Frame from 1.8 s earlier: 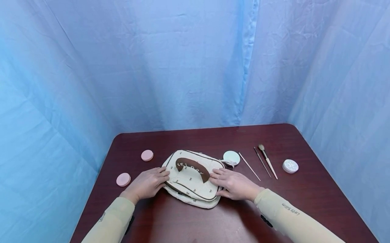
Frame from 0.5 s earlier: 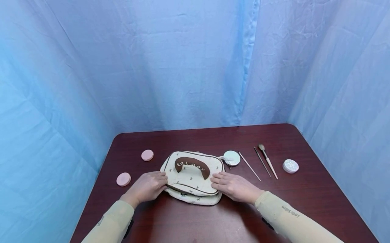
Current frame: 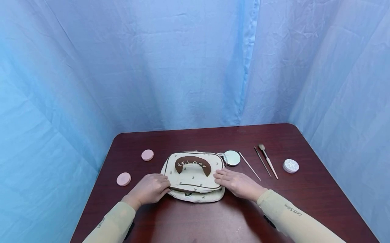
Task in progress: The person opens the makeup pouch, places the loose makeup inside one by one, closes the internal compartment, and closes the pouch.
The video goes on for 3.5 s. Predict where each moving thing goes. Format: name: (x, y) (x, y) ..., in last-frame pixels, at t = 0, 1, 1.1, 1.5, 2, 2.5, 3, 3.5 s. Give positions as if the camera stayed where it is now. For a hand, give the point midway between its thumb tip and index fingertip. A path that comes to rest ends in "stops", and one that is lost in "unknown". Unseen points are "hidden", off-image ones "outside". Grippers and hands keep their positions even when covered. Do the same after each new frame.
left hand: (169, 189) (172, 192) (173, 192) (173, 191) (172, 186) (170, 185) (171, 185) (170, 181)
right hand: (220, 181) (224, 176) (223, 176) (223, 175) (224, 173) stops

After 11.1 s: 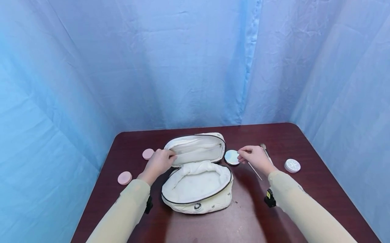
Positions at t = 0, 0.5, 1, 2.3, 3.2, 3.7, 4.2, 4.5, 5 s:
thin pale pink makeup brush: (252, 166) (252, 166) (252, 166) (251, 167) (253, 166) (254, 166) (249, 158) (243, 154) (234, 146)
right hand: (239, 152) (250, 157) (251, 162) (252, 166) (254, 165) (253, 165) (249, 155) (244, 151) (235, 145)

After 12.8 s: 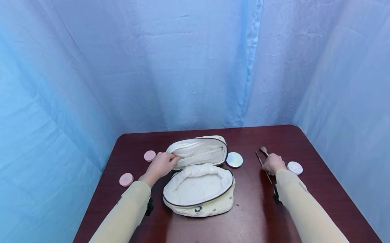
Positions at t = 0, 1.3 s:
right hand: (267, 169) (258, 164)

